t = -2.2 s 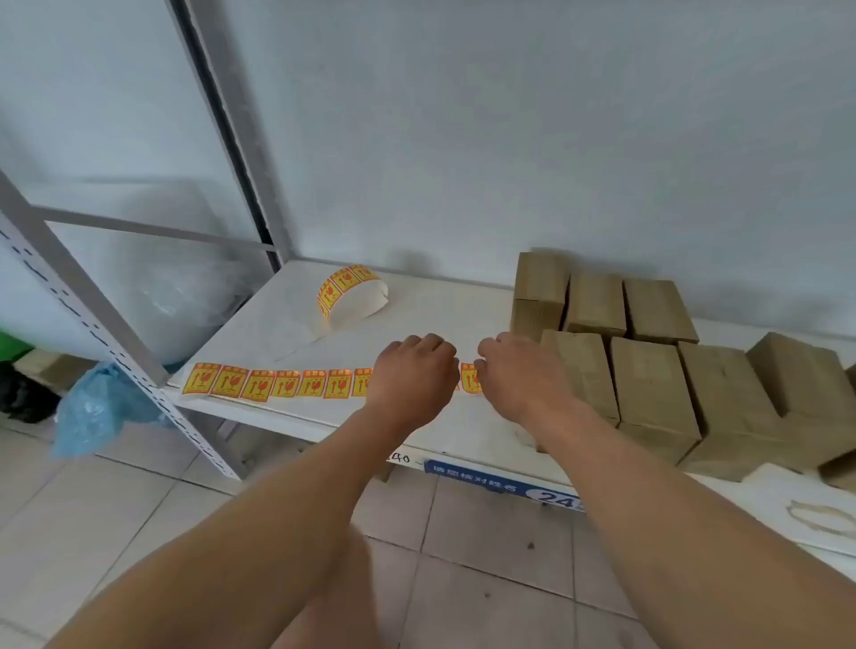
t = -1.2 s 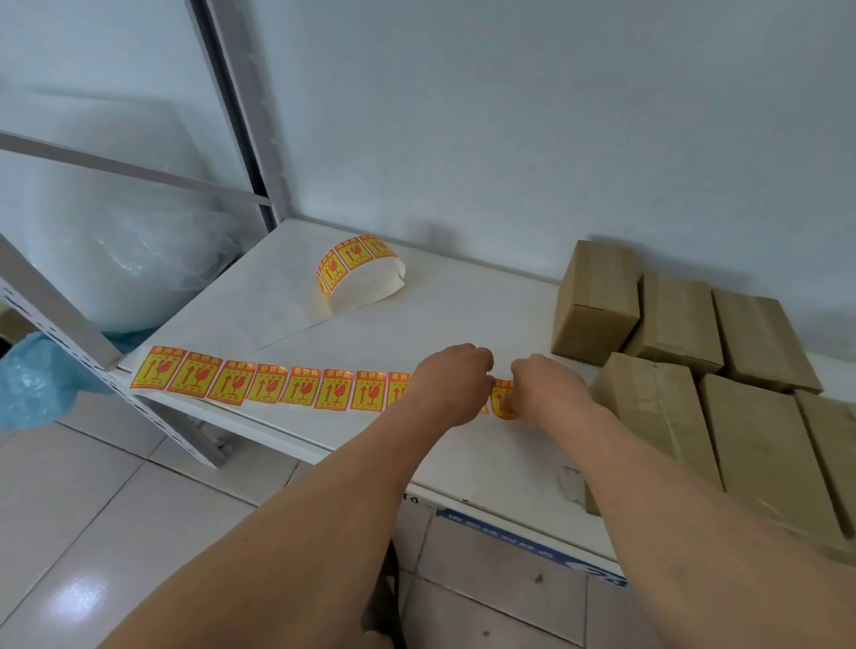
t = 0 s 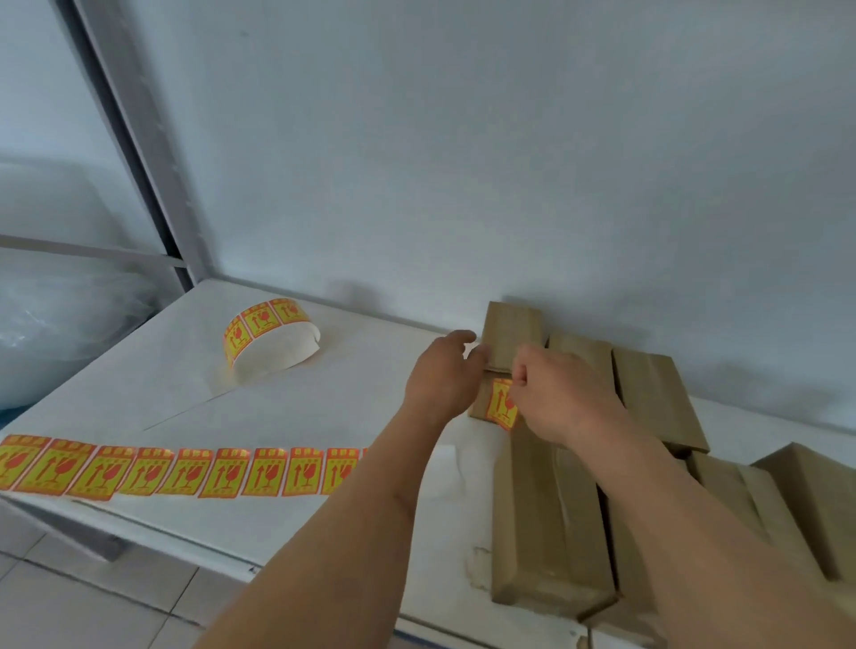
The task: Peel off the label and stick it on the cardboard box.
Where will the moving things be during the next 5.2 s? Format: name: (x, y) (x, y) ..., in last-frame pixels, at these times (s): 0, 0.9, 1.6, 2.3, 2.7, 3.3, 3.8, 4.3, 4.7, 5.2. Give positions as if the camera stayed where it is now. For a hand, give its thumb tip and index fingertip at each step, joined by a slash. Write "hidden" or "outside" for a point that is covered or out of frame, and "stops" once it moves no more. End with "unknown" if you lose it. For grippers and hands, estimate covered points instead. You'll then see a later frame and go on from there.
yellow and red fragile label: (503, 403) (523, 327) (521, 332) (519, 344) stops
left hand: (486, 343)/(474, 334) (502, 355)/(487, 346) (499, 366)/(480, 353) (505, 374)/(486, 364) (506, 375)/(484, 362) (505, 378)/(485, 369) (497, 377)/(474, 364) (355, 421)/(349, 417) (352, 470)/(351, 442) (350, 481)/(356, 445)
right hand: (518, 375)/(518, 375) (550, 308)/(548, 322) (530, 317)/(531, 320) (520, 330)/(530, 326) (517, 335)/(531, 313) (509, 344)/(519, 328) (504, 345)/(517, 328) (411, 391)/(415, 390) (385, 454)/(391, 437) (400, 445)/(398, 442)

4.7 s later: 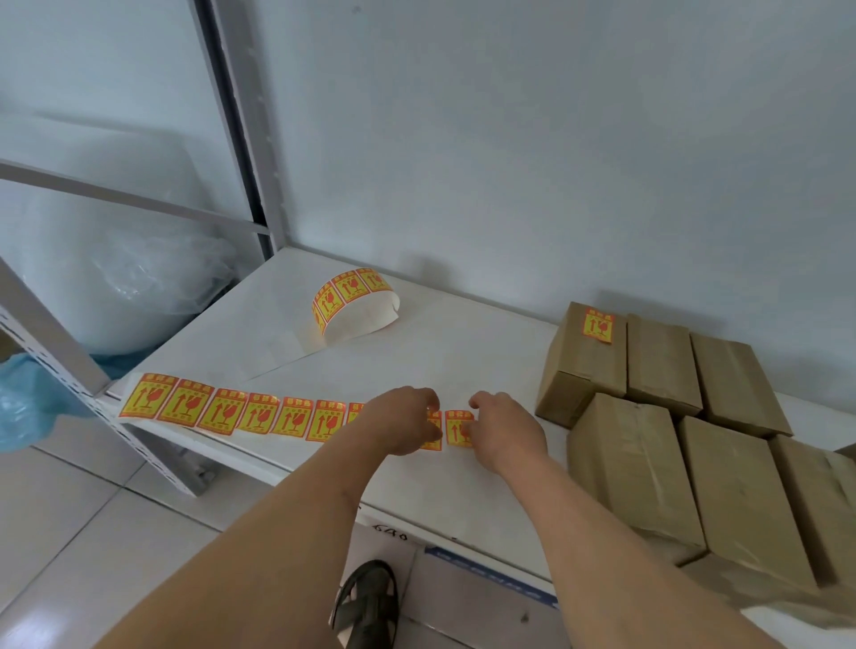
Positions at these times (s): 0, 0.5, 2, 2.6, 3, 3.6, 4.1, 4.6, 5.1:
yellow and red fragile label: (460, 428) (464, 425) (671, 336) (659, 340) stops
left hand: (440, 427)/(435, 403) (437, 437)/(438, 406) (669, 381)/(656, 371) (660, 378)/(660, 376) (656, 380)/(656, 379) (655, 378)/(657, 374) (620, 359)/(617, 354) (433, 390)/(428, 383) (408, 426)/(402, 403)
right hand: (469, 416)/(472, 401) (485, 408)/(481, 406) (686, 315)/(678, 316) (662, 327)/(661, 321) (657, 331)/(660, 315) (647, 341)/(656, 318) (636, 336)/(632, 331) (490, 366)/(488, 361) (435, 413)/(439, 401)

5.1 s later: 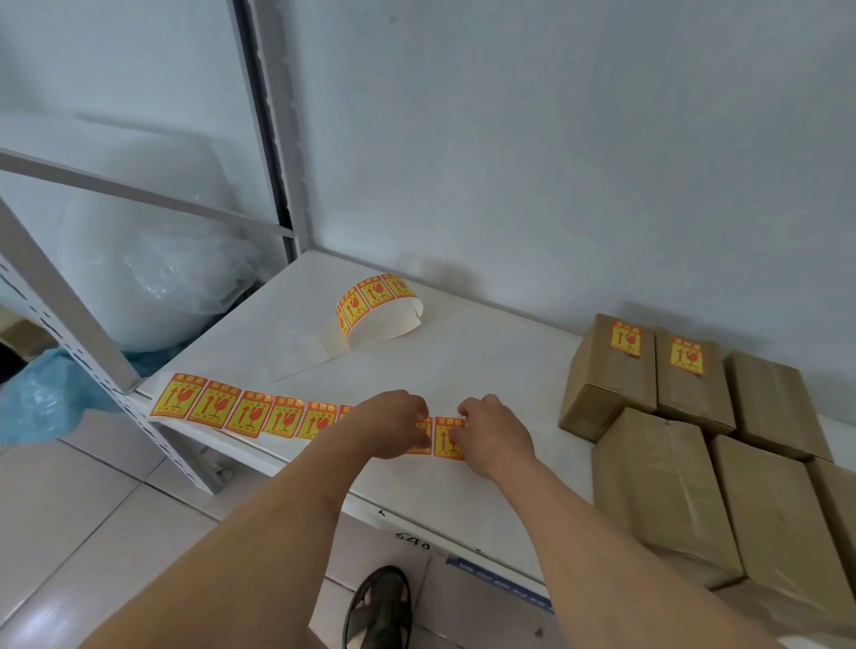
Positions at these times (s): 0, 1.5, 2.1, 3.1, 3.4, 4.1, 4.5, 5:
yellow and red fragile label: (449, 438) (782, 401) (792, 375) (772, 381) stops
left hand: (431, 434)/(424, 411) (772, 401)/(755, 383) (791, 424)/(773, 410) (791, 426)/(780, 410) (792, 427)/(782, 411) (784, 426)/(771, 410) (735, 394)/(718, 386) (547, 380)/(537, 372)
right hand: (458, 422)/(462, 410) (798, 369)/(786, 374) (797, 356)/(795, 357) (771, 366)/(775, 363) (773, 370)/(776, 351) (760, 381)/(764, 360) (753, 377)/(741, 371) (595, 387)/(586, 389)

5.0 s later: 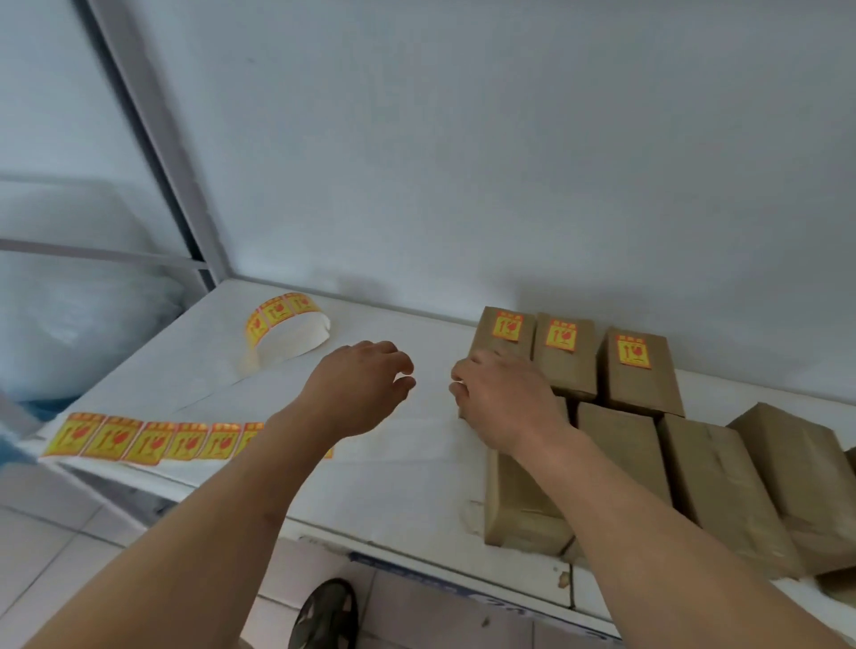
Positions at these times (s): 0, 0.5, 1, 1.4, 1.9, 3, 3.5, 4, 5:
yellow and red fragile label: (321, 440) (321, 440) (320, 440) (342, 428) (485, 424) (545, 405) (533, 414) stops
left hand: (414, 371)/(413, 366) (301, 413)/(298, 399) (297, 446)/(303, 417) (321, 421)/(324, 404) (440, 415)/(443, 402) (529, 511)/(524, 425) (530, 511)/(521, 423) (531, 512)/(519, 425) (521, 507)/(509, 427)
right hand: (455, 372)/(456, 376) (331, 416)/(339, 407) (332, 420)/(337, 419) (366, 404)/(363, 411) (501, 399)/(499, 402) (553, 383)/(546, 386) (540, 392)/(535, 391) (539, 398)/(535, 394) (527, 422)/(533, 388)

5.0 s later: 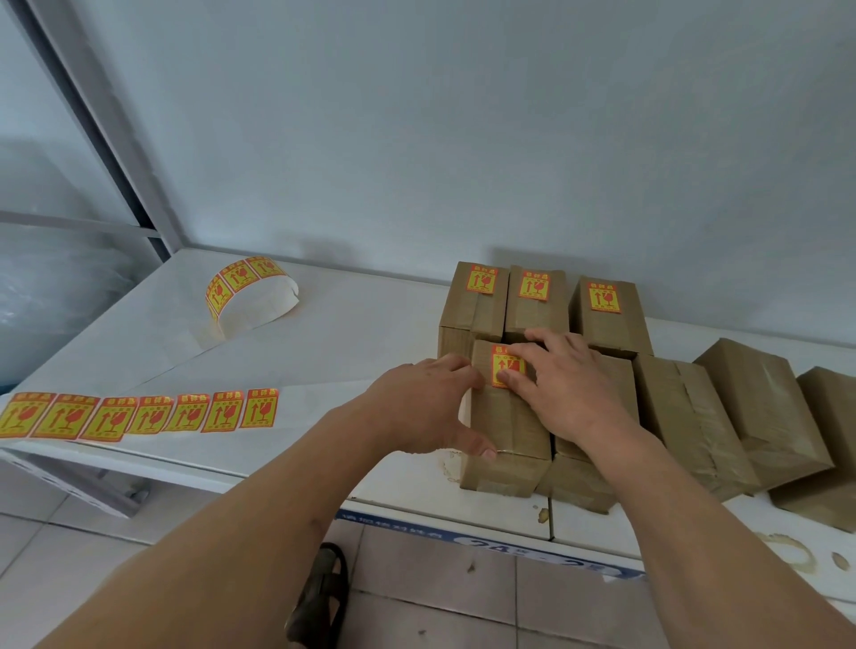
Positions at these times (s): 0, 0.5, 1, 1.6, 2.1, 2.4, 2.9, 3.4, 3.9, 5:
yellow and red fragile label: (259, 408) (259, 408) (259, 408) (262, 408) (311, 397) (406, 399) (564, 378) (623, 365) (601, 371) (598, 375)
left hand: (500, 448)/(485, 375) (362, 395)/(357, 371) (244, 389)/(248, 382) (233, 410)/(242, 393) (279, 390)/(287, 375) (363, 374)/(368, 362) (519, 384)/(515, 373) (596, 429)/(578, 390) (594, 436)/(577, 391) (598, 436)/(582, 392)
right hand: (502, 369)/(508, 336) (425, 367)/(421, 360) (287, 399)/(295, 392) (270, 387)/(274, 385) (323, 365)/(323, 370) (410, 364)/(407, 372) (579, 349)/(573, 350) (639, 344)/(635, 343) (610, 348)/(607, 346) (592, 366)/(595, 345)

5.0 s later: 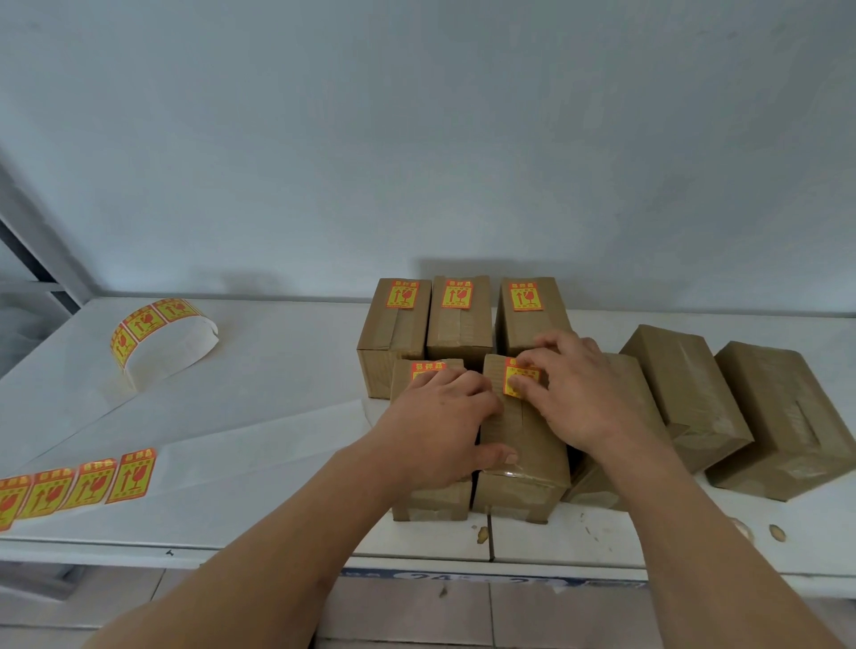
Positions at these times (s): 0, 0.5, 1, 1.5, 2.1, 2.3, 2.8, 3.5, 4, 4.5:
yellow and red fragile label: (132, 475) (132, 475) (132, 475) (132, 475) (132, 475) (132, 475) (131, 470) (382, 420) (600, 402) (656, 358)
left hand: (517, 446)/(504, 400) (516, 446)/(502, 398) (501, 441)/(490, 398) (300, 416)/(302, 399) (111, 468)/(118, 455) (105, 477)/(107, 470) (108, 479)/(110, 470) (344, 400)/(345, 393) (549, 408)/(543, 391) (635, 464)/(622, 400)
right hand: (510, 372)/(514, 349) (508, 383)/(521, 348) (511, 389)/(525, 351) (358, 396)/(358, 391) (155, 452)/(168, 437) (142, 453)/(159, 435) (152, 438)/(161, 442) (400, 381)/(396, 390) (612, 371)/(607, 373) (672, 335)/(667, 339)

